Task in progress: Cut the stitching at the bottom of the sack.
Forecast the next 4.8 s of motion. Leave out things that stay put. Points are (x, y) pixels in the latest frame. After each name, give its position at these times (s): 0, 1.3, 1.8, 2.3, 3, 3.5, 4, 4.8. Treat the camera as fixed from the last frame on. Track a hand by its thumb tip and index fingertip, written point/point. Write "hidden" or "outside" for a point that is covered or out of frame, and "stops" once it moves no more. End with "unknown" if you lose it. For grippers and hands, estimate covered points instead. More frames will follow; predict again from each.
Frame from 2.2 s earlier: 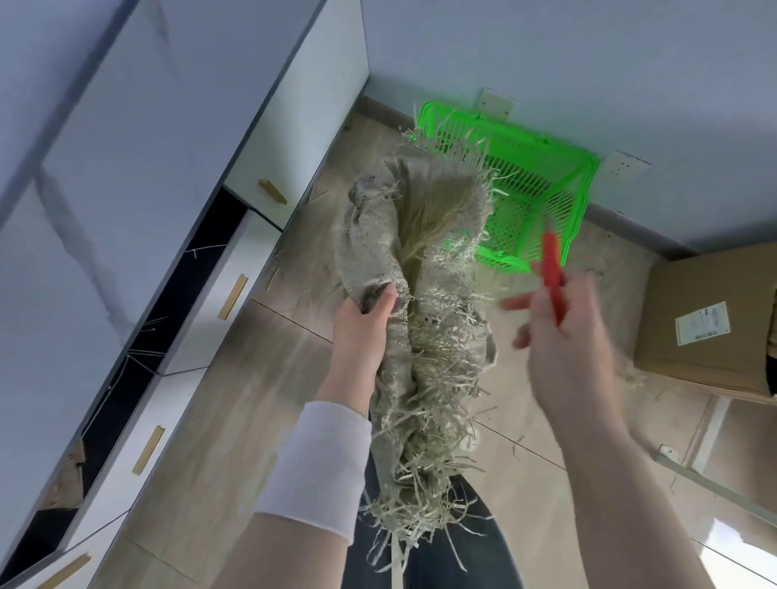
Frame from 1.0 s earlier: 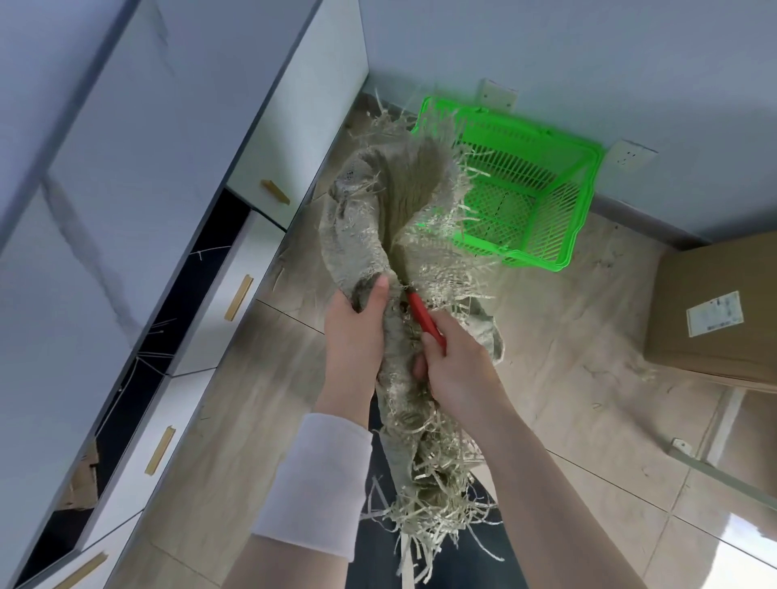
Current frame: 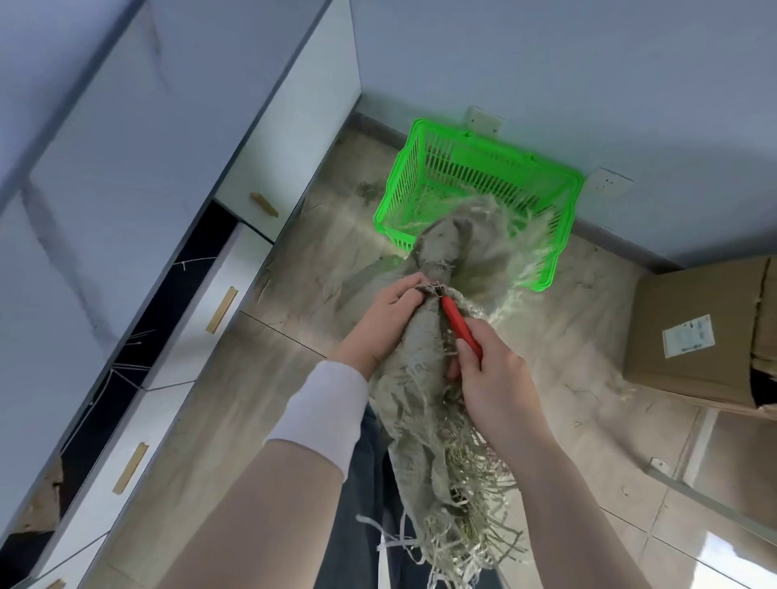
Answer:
frayed grey woven sack: (425, 340) (427, 354) (427, 356) (428, 357) (427, 341) (430, 341) (428, 340) (442, 335)
red utility knife: (459, 324) (459, 337) (457, 336) (454, 334) (455, 324) (447, 327) (460, 329) (493, 312)
left hand: (428, 293)/(436, 306) (414, 303)/(428, 317) (418, 302)/(429, 316) (416, 305)/(430, 316) (411, 297)/(417, 289) (403, 291)/(411, 299) (445, 310)/(459, 301) (441, 302)/(435, 305)
right hand: (459, 337)/(445, 317) (459, 352)/(443, 346) (459, 347)/(444, 340) (456, 344)/(445, 332) (458, 336)/(450, 319) (453, 336)/(443, 320) (459, 339)/(443, 323) (465, 326)/(481, 319)

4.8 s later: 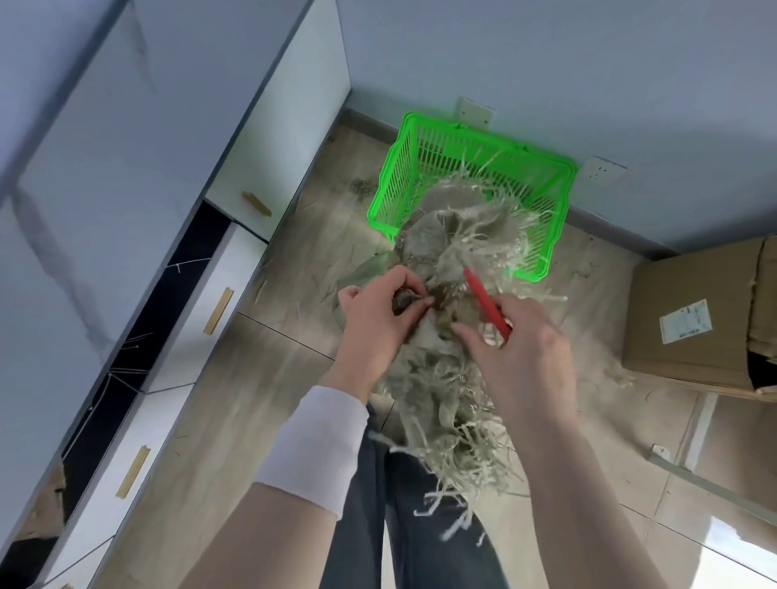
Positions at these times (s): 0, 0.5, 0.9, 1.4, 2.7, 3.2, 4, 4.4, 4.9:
frayed grey woven sack: (435, 325) (439, 341) (440, 347) (431, 336) (435, 340) (434, 339) (441, 337) (441, 337) (458, 323)
red utility knife: (484, 300) (472, 264) (470, 284) (456, 318) (455, 318) (452, 317) (460, 313) (462, 311) (485, 292)
left hand: (433, 292)/(426, 296) (436, 297)/(437, 296) (431, 304)/(427, 305) (428, 285)/(432, 291) (433, 285)/(436, 290) (430, 287)/(430, 292) (436, 288)/(439, 293) (452, 294)/(459, 273) (458, 294)/(462, 304)
right hand: (456, 315)/(473, 308) (436, 294)/(451, 278) (458, 303)/(453, 299) (461, 330)/(451, 323) (461, 324)/(453, 322) (460, 320)/(451, 318) (470, 314)/(465, 309) (470, 314)/(460, 308) (501, 296)/(494, 296)

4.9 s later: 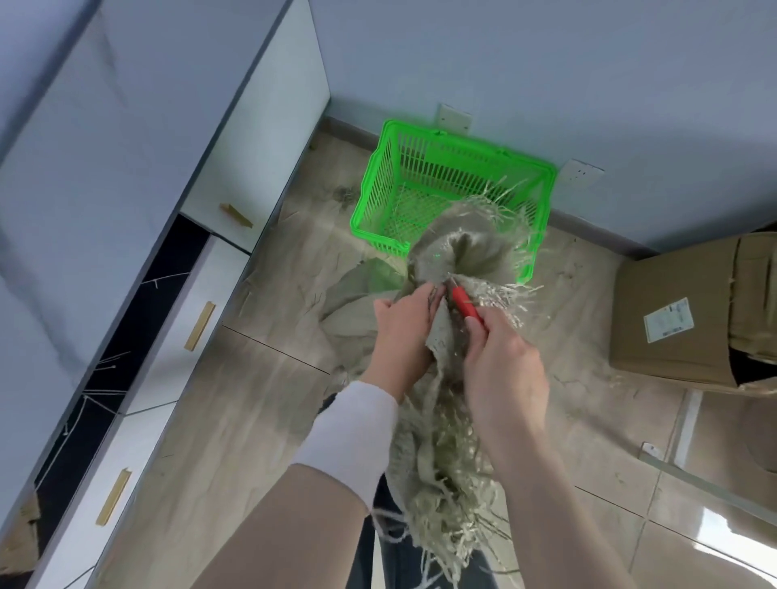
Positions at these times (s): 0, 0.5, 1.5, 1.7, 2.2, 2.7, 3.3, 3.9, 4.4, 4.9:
frayed grey woven sack: (439, 334) (426, 344) (412, 348) (413, 338) (420, 342) (418, 331) (405, 345) (409, 372) (420, 369) (418, 370)
red utility knife: (464, 304) (462, 311) (499, 296) (492, 349) (475, 336) (452, 355) (472, 355) (474, 376) (497, 392) (434, 445)
left hand: (439, 304)/(443, 315) (423, 313)/(429, 313) (418, 361)/(393, 355) (406, 347)/(395, 338) (409, 365)/(413, 364) (411, 357)/(412, 356) (375, 356)/(383, 358) (392, 390)/(360, 354) (407, 395)/(401, 393) (405, 398)/(404, 396)
right hand: (479, 307)/(474, 307) (426, 316)/(448, 328) (461, 298)/(468, 303) (414, 364)/(474, 356) (457, 356)/(472, 376) (411, 358)/(443, 370) (441, 359)/(441, 375) (447, 378)/(452, 408) (482, 398)/(487, 400) (440, 468)/(431, 429)

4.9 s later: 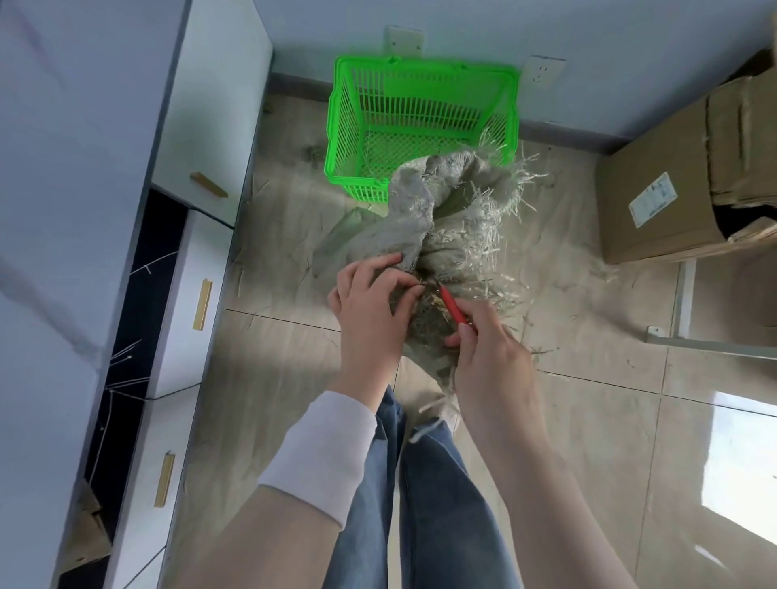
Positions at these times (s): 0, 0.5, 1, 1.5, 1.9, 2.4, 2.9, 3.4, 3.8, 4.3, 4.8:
frayed grey woven sack: (422, 255) (418, 261) (422, 263) (424, 257) (427, 238) (413, 251) (421, 266) (430, 262) (427, 283) (432, 290) (432, 296)
red utility knife: (452, 306) (437, 321) (435, 320) (436, 315) (440, 310) (457, 236) (484, 269) (547, 326) (501, 317) (540, 330) (538, 367)
left hand: (416, 284)/(414, 284) (407, 289)/(403, 289) (410, 292)/(404, 295) (409, 289)/(404, 292) (422, 284)/(433, 255) (413, 273)/(430, 290) (438, 303)/(404, 302) (410, 273)/(384, 277) (422, 335)/(421, 337) (438, 325)/(426, 322) (410, 327)/(399, 331)
right hand: (461, 322)/(446, 296) (450, 332)/(434, 315) (452, 331)/(432, 312) (453, 326)/(430, 306) (450, 323)/(433, 299) (461, 248)/(451, 225) (456, 293)/(457, 295) (512, 301)/(505, 333) (468, 325)/(464, 342) (501, 320)/(508, 352) (502, 380)/(506, 374)

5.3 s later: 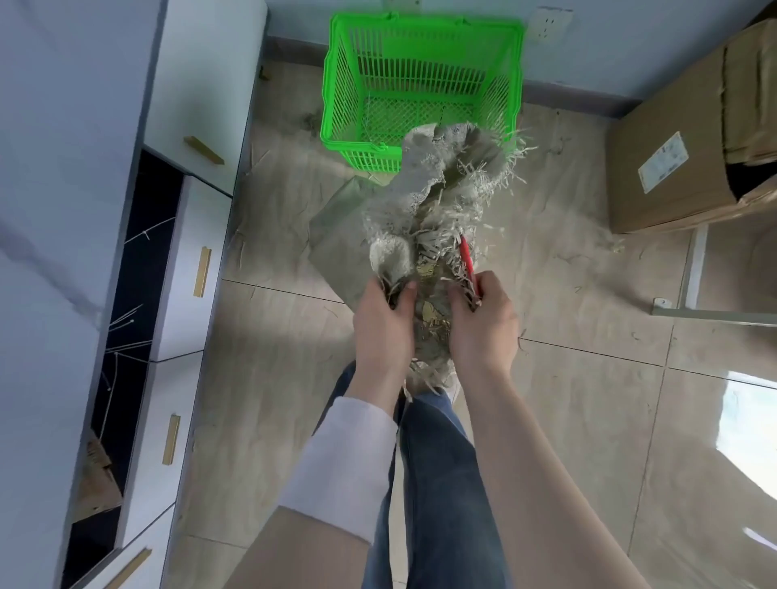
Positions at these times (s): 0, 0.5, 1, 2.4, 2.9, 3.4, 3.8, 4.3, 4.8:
frayed grey woven sack: (413, 243) (416, 228) (419, 234) (421, 227) (422, 214) (429, 206) (449, 187) (433, 196) (432, 202)
red utility knife: (467, 264) (486, 242) (557, 267) (451, 302) (470, 295) (479, 278) (496, 247) (511, 234) (508, 227)
left hand: (411, 278)/(400, 276) (414, 259)/(406, 256) (417, 258)/(409, 263) (418, 256)/(423, 269) (440, 243)/(440, 257) (443, 230)/(434, 243) (451, 187)/(475, 155) (469, 185)/(486, 222) (467, 189)/(481, 217)
right hand: (455, 278)/(465, 292) (473, 258)/(478, 274) (545, 287)/(540, 227) (454, 316)/(441, 290) (474, 309)/(461, 283) (484, 293)/(466, 268) (500, 266)/(483, 239) (515, 249)/(500, 223) (515, 239)/(502, 219)

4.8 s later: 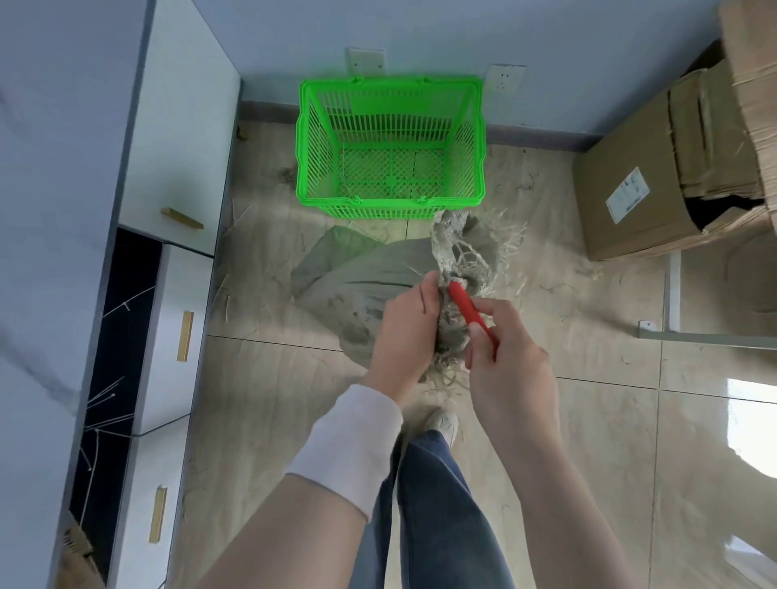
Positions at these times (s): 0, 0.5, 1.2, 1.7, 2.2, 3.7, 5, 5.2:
frayed grey woven sack: (395, 282) (384, 283) (383, 313) (396, 314) (401, 301) (387, 313) stops
red utility knife: (467, 308) (454, 321) (457, 302) (495, 309) (498, 302) (501, 310) (442, 356) (440, 360)
left hand: (427, 269)/(444, 293) (394, 266)/(411, 311) (420, 323)/(405, 333) (414, 315)/(397, 323) (437, 335)/(424, 321) (418, 321)/(425, 326) (415, 318)/(421, 321) (416, 314)/(421, 319)
right hand: (474, 321)/(461, 300) (480, 324)/(464, 305) (427, 324)/(427, 335) (463, 312)/(466, 349) (472, 308)/(473, 344) (457, 314)/(466, 324) (449, 380)/(431, 342) (447, 382)/(427, 346)

